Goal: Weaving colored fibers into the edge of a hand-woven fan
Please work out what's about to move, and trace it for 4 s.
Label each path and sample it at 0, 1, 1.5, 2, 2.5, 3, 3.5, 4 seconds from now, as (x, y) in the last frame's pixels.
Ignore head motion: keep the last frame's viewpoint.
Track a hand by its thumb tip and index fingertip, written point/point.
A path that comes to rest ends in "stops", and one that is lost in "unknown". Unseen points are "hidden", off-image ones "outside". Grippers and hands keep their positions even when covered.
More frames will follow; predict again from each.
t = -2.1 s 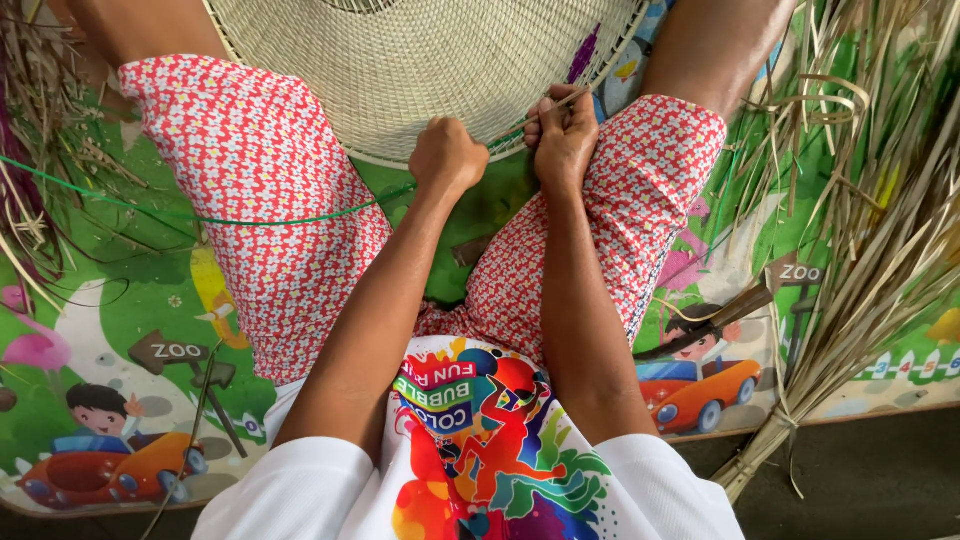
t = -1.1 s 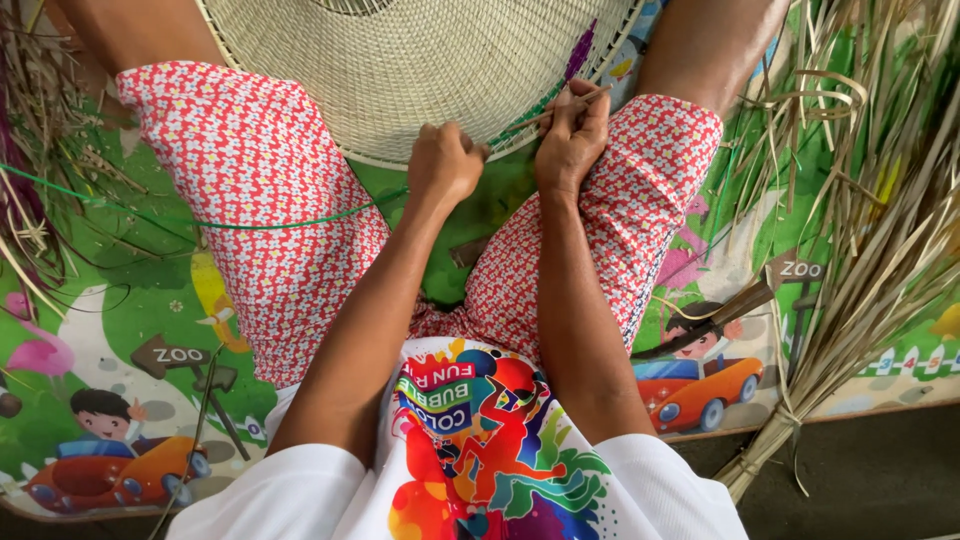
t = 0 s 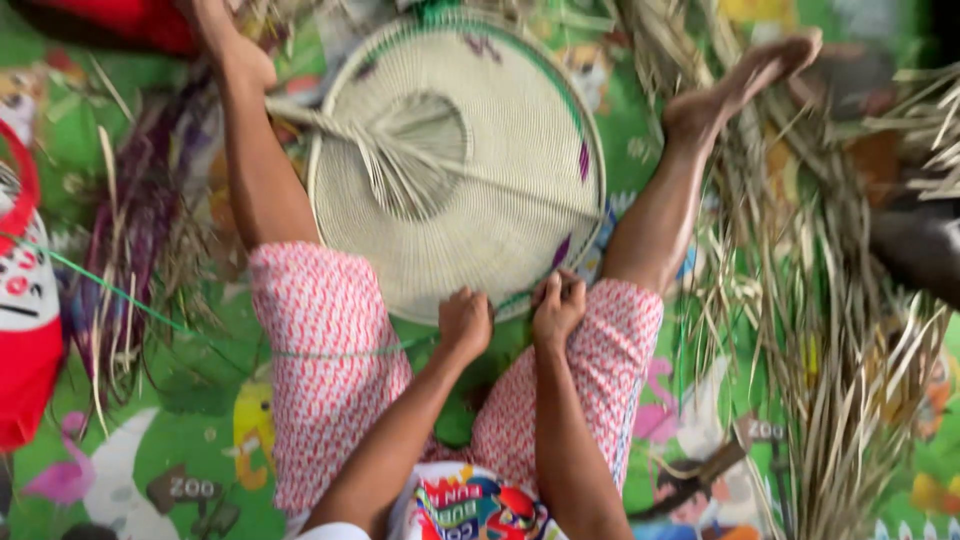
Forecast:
long green fiber strip: (307, 355) (320, 335) (326, 329) (329, 305) (333, 276) (334, 302) (342, 340) (311, 338)
round woven straw fan: (456, 172) (469, 188) (469, 188) (469, 188) (469, 188) (469, 188) (470, 206) (467, 211)
left hand: (492, 307)/(480, 311) (490, 344)/(497, 321) (489, 344)/(497, 312) (476, 335)/(475, 331) (466, 309)/(470, 300) (503, 298)/(501, 306) (518, 291)/(523, 293) (487, 317)/(484, 310)
right hand: (555, 273)/(557, 271) (547, 272)/(549, 272) (546, 271)/(543, 276) (545, 273)/(541, 276) (594, 270)/(587, 271) (555, 287)/(546, 286) (550, 292)/(541, 289) (549, 280)/(552, 276)

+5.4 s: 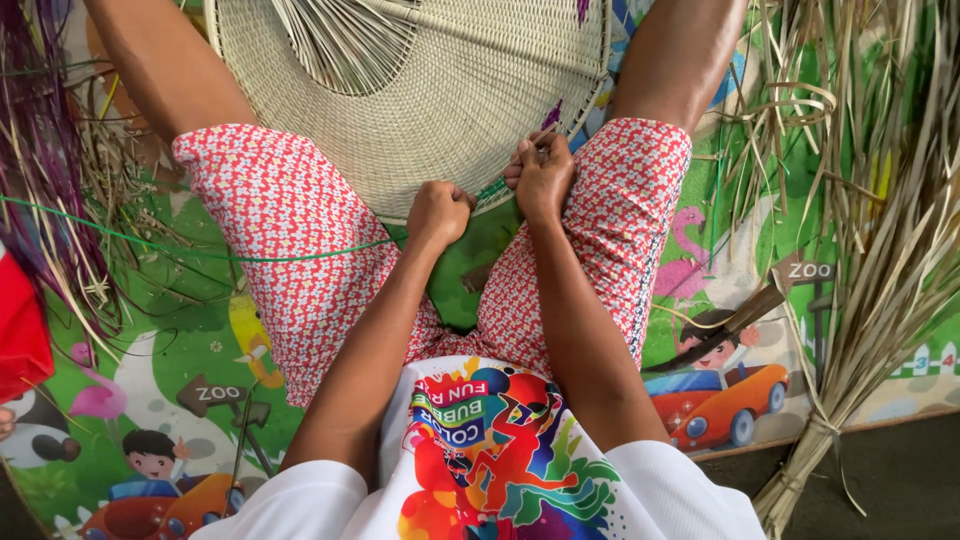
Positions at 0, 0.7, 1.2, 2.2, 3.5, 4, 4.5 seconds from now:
long green fiber strip: (285, 258) (291, 256) (289, 257) (310, 254) (384, 245) (426, 230) (493, 190)
left hand: (468, 196)/(470, 205) (466, 198)/(471, 206) (472, 187)/(470, 194) (480, 257)/(465, 202) (469, 269)/(461, 224) stops
right hand: (526, 140)/(531, 136) (527, 138)/(531, 134) (537, 136)/(540, 131) (503, 173)/(508, 176) (524, 155)/(529, 158) (505, 164)/(517, 170) (527, 157)/(530, 166)

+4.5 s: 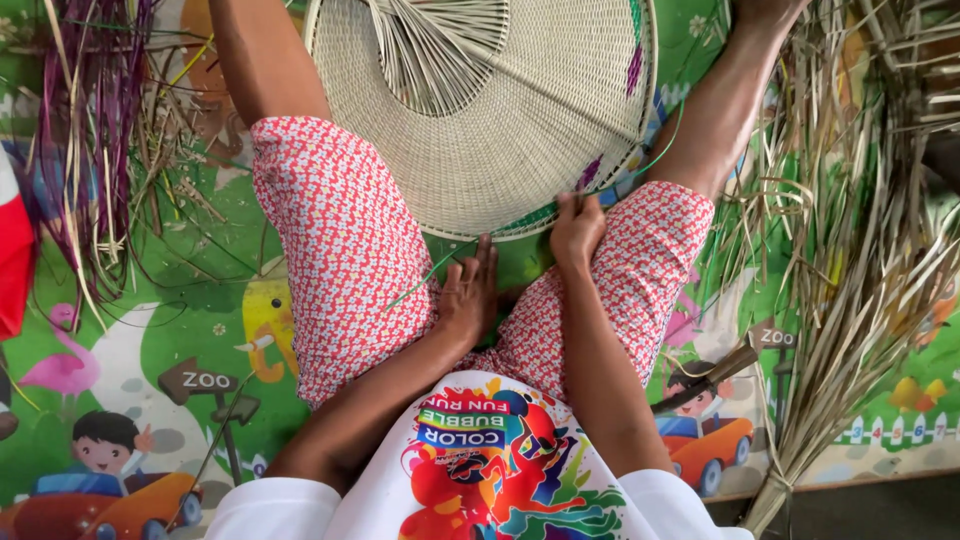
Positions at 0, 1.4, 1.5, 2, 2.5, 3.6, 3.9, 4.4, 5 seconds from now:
long green fiber strip: (525, 220) (633, 166) (631, 169) (638, 174) (644, 172) (646, 177) (646, 179) (656, 183) (661, 180)
thin metal weaving needle: hidden (558, 202) (560, 201) hidden hidden hidden hidden hidden (598, 217)
left hand: (492, 291)/(492, 250) (491, 295)/(497, 255) (492, 294)/(498, 254) (480, 301)/(487, 252) (483, 304)/(486, 259) (481, 304)/(485, 260) (480, 304)/(485, 261) (510, 302)/(503, 294) (485, 275)/(482, 272)
right hand: (560, 197)/(562, 205) (539, 202)/(551, 214) (537, 200)/(554, 209) (540, 205)/(551, 211) (541, 205)/(550, 209) (544, 207)/(552, 209) (544, 207)/(552, 210) (569, 200)/(592, 202) (581, 213)/(578, 219)

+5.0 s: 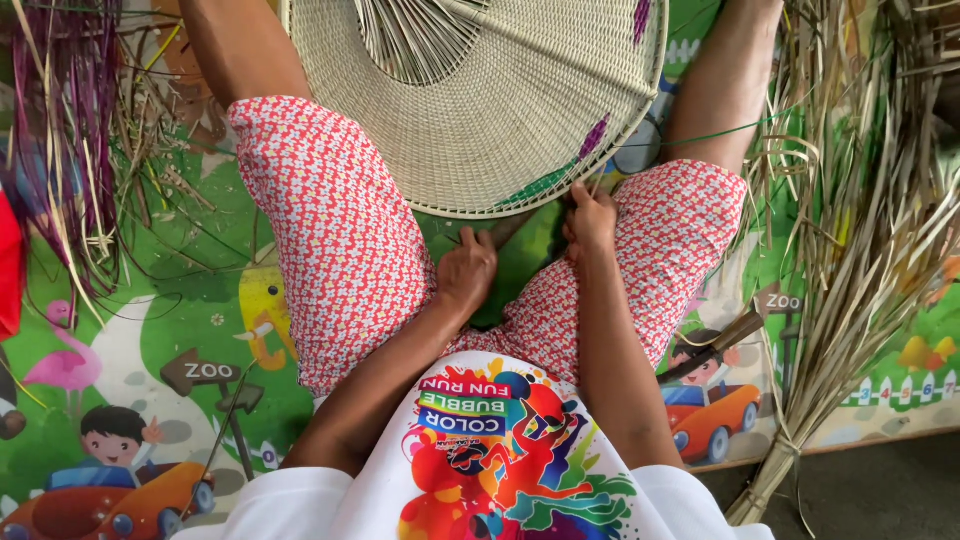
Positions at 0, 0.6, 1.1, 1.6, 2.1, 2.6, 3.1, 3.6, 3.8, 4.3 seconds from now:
long green fiber strip: (660, 144) (653, 145) (653, 145) (653, 145) (654, 144) (687, 164) (673, 219) (663, 223) (653, 221) (559, 219)
thin metal weaving needle: (595, 186) (576, 185) (569, 187) (572, 184) (606, 199) (641, 214) (682, 231) (666, 224) (649, 221) (571, 226)
left hand: (482, 251)/(479, 248) (496, 240)/(495, 230) (505, 190)/(501, 190) (502, 189)/(502, 191) (499, 184)/(499, 194) (499, 191)/(494, 182) (516, 213)/(493, 201) (491, 252)/(490, 253) (447, 203)/(445, 205) (478, 198)/(471, 194)
right hand: (578, 183)/(575, 189) (553, 189)/(557, 193) (544, 195)/(544, 202) (542, 187)/(543, 199) (567, 173)/(560, 177) (620, 217)/(620, 223) (662, 217)/(657, 217) (647, 211)/(641, 212) (629, 210)/(624, 213) (557, 224)/(554, 226)

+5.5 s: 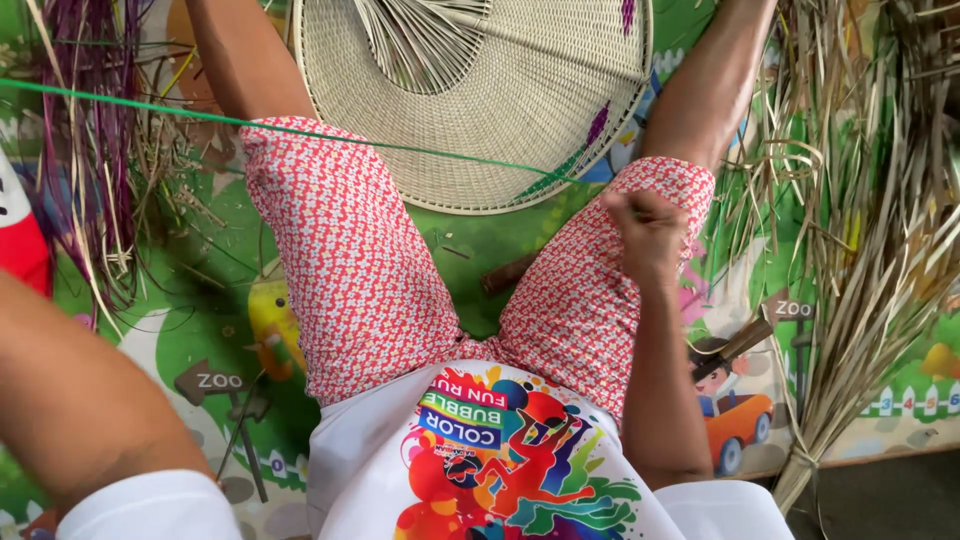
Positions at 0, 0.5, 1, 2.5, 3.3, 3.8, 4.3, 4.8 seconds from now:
long green fiber strip: hidden (255, 155) (218, 149) (174, 114) (252, 172) stops
thin metal weaving needle: hidden (509, 239) hidden hidden (690, 176) (601, 174) (575, 179) (571, 182)
right hand: (602, 198)/(606, 205) (466, 254)/(475, 253) (510, 222)/(504, 234) (509, 200)/(509, 211) (681, 179)/(675, 178) (610, 162)/(612, 162) (585, 166)/(588, 163) (577, 167)/(580, 165)

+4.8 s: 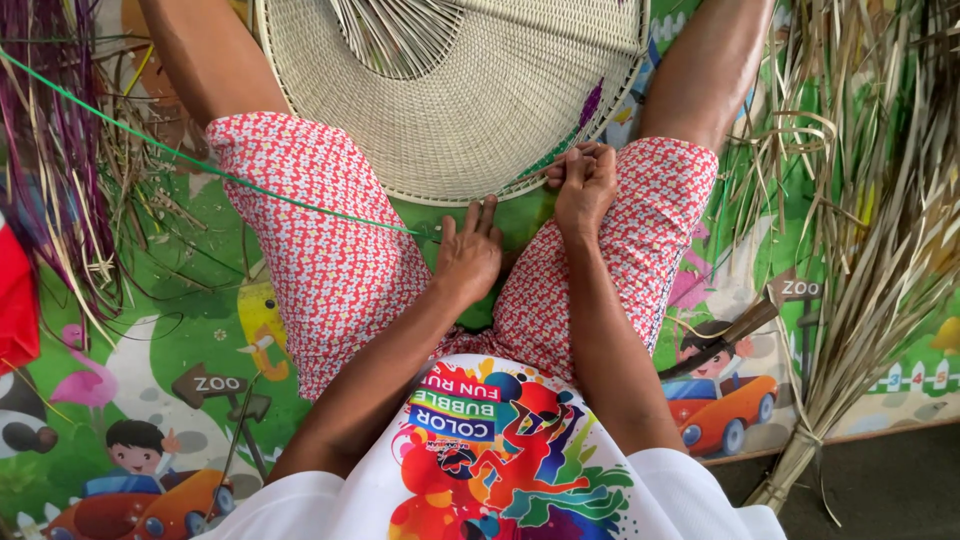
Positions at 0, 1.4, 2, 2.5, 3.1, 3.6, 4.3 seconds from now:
long green fiber strip: (225, 175) (257, 191) (264, 199) (276, 200) (297, 196) (319, 190) (318, 216)
round woven straw fan: (449, 56) (460, 58) (474, 59) (482, 55) (490, 52) (495, 51) (485, 58)
thin metal weaving needle: (570, 164) (556, 159) (556, 158) (583, 148) (585, 139) (579, 138) (565, 142)
left hand: (491, 246)/(497, 240) (459, 208)/(462, 214) (467, 202)/(467, 207) (480, 195)/(474, 198) (504, 186)/(503, 185) (502, 187)/(504, 176) (492, 192)/(491, 190)
right hand: (576, 148)/(579, 145) (557, 153)/(563, 146) (557, 151)/(563, 143) (587, 141)/(597, 132) (588, 139)/(599, 127) (581, 134)/(593, 121) (567, 134)/(574, 123)

